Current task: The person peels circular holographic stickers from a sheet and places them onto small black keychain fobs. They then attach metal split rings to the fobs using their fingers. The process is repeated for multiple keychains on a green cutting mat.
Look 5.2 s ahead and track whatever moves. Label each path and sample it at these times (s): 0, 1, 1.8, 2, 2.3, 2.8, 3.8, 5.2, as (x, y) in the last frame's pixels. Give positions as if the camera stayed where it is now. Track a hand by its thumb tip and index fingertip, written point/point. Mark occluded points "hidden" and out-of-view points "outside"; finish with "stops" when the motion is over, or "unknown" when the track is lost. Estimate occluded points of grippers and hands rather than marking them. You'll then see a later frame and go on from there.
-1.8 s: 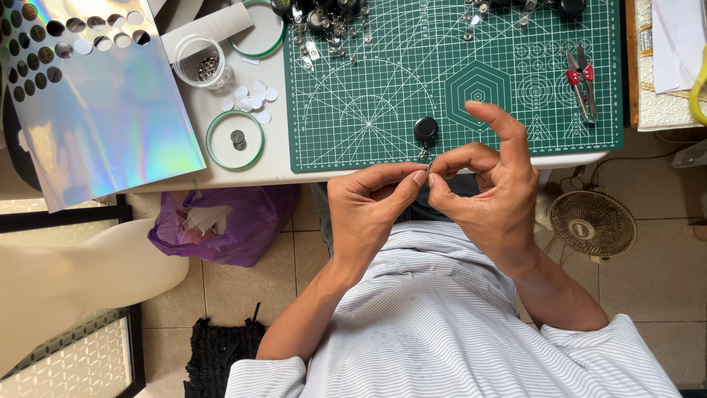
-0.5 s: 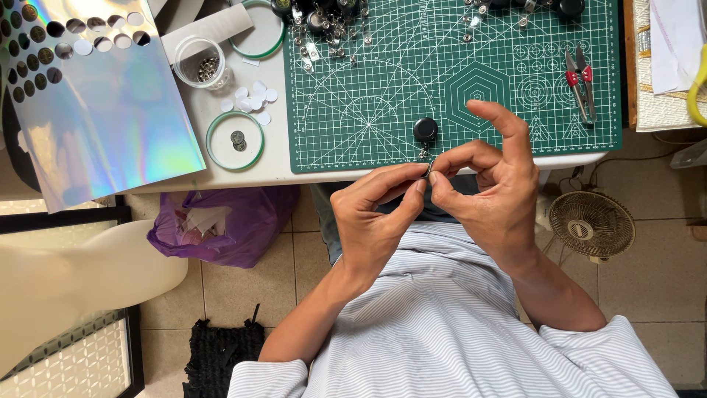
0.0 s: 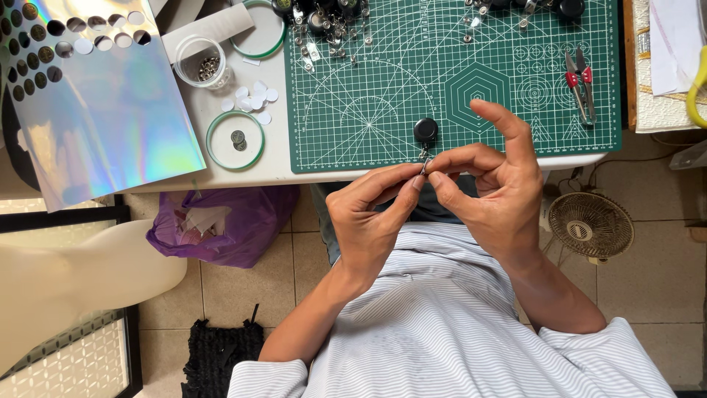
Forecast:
round black and gold sticker: (425, 169) (429, 173) (429, 174) (427, 172) (406, 168) (429, 192) (437, 181) (443, 171)
left hand: (420, 180)/(419, 162) (423, 189)/(423, 171) (420, 188)/(422, 171) (410, 178)/(416, 165) (394, 163)/(403, 162) (421, 182)/(434, 191) (429, 180)/(431, 172) (436, 184)/(432, 173)
right hand: (436, 174)/(477, 104) (436, 175)/(475, 101) (437, 176)/(473, 107) (452, 174)/(464, 142) (501, 143)/(496, 131) (439, 191)/(438, 174) (453, 182)/(445, 173) (459, 171)/(457, 161)

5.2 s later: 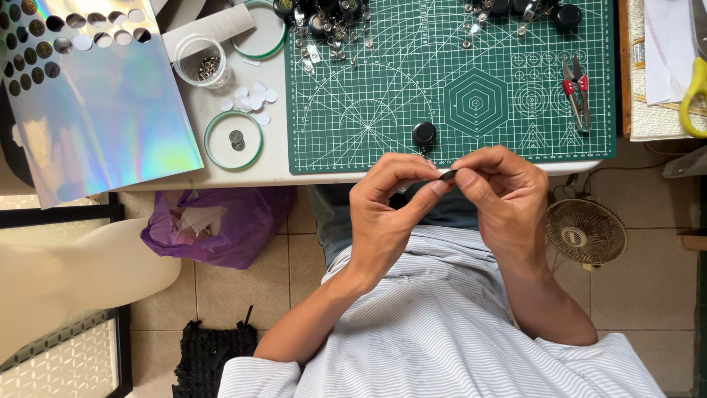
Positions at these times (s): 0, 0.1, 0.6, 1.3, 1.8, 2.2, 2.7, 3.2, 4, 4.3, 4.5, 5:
round black and gold sticker: (447, 175) (445, 177) (451, 194) (446, 188) (445, 187) (447, 184) (449, 185) (446, 186) stops
left hand: (440, 187)/(437, 176) (437, 184)/(436, 172) (441, 194)/(448, 182) (438, 196)/(441, 185) (434, 197)/(438, 186) (435, 196)/(440, 181) (436, 200)/(441, 183) stops
right hand: (462, 175)/(461, 165) (458, 181)/(455, 171) (461, 195)/(455, 187) (457, 199)/(454, 187) (457, 197)/(451, 188) (457, 193)/(454, 181) (456, 192)/(455, 181) (453, 196)/(455, 180) stops

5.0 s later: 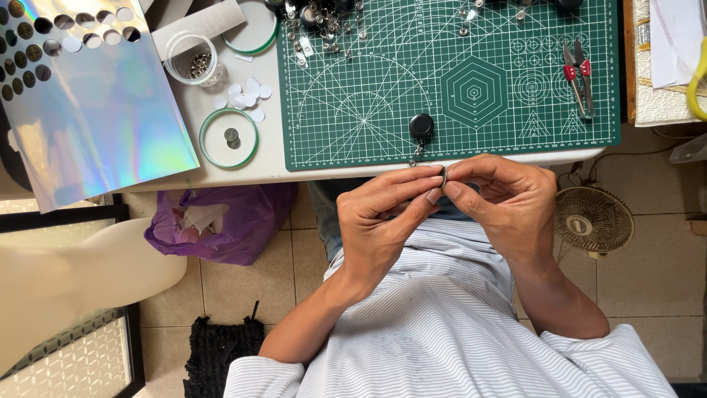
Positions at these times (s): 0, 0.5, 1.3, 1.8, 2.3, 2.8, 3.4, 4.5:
round black and gold sticker: (444, 176) (442, 176) (441, 175) (434, 173) (431, 175) (433, 175) (437, 175) (396, 166)
left hand: (435, 194)/(437, 177) (434, 192)/(438, 177) (433, 192)/(435, 177) (429, 191)/(431, 174) (429, 194)/(429, 178) (432, 195)/(433, 180) (434, 195)/(432, 179) (376, 166)/(389, 164)
right hand: (450, 186)/(453, 170) (448, 188)/(451, 172) (449, 186)/(451, 170) (445, 187)/(446, 171) (441, 188)/(442, 172) (442, 185)/(442, 172) (444, 187)/(443, 178) (428, 175)/(424, 165)

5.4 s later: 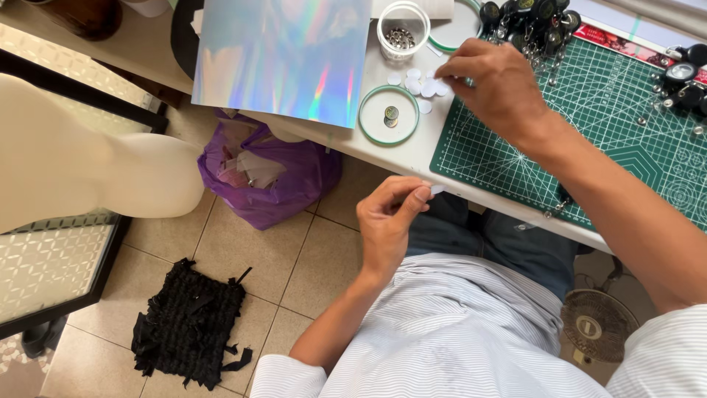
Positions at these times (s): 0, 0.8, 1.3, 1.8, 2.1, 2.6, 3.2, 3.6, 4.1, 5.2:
round black and gold sticker: (435, 190) (515, 294) (568, 306) (560, 305) (561, 303) (565, 313) (573, 330) (627, 268) (609, 186) (603, 170)
white round sticker backing paper: (441, 85) (420, 86) stops
left hand: (427, 193)/(431, 187) (536, 264)/(541, 270) (556, 290)/(571, 289) (538, 294)/(563, 288) (544, 292)/(560, 286) (557, 306)/(584, 273) (565, 313)/(567, 306) (516, 260)/(510, 270) (585, 165)/(595, 141) (591, 170)/(608, 127)
right hand: (441, 80)/(440, 75) (537, 322)/(551, 288) (558, 327)/(583, 296) (556, 324)/(577, 300) (557, 319)/(576, 298) (569, 329)/(578, 303) (585, 352)/(581, 313) (620, 280)/(636, 260) (604, 196)/(624, 177) (600, 180)/(614, 162)

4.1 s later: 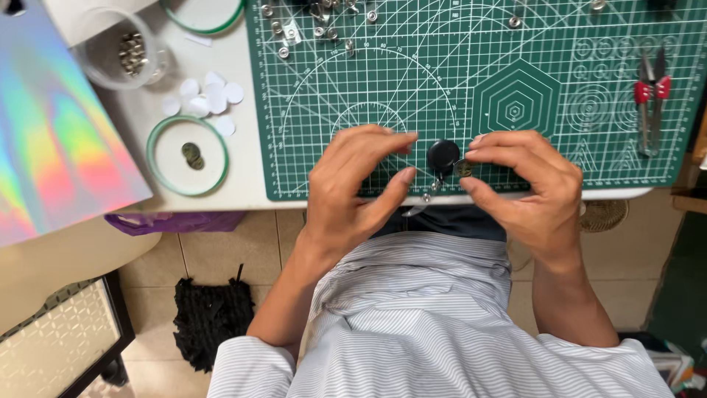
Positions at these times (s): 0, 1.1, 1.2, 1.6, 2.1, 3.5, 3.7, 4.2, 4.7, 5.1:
round black and gold sticker: (464, 169) (454, 147) (459, 145) (454, 149) (450, 152) (447, 149) stops
left hand: (410, 174)/(406, 145) (434, 160)/(432, 103) (432, 160)/(431, 104) (433, 160)/(432, 105) (434, 158)/(435, 108) (433, 158)/(431, 144) stops
right hand: (463, 180)/(475, 154) (454, 161)/(464, 133) (459, 157)/(469, 132) (454, 161)/(464, 138) (451, 164)/(460, 141) stops

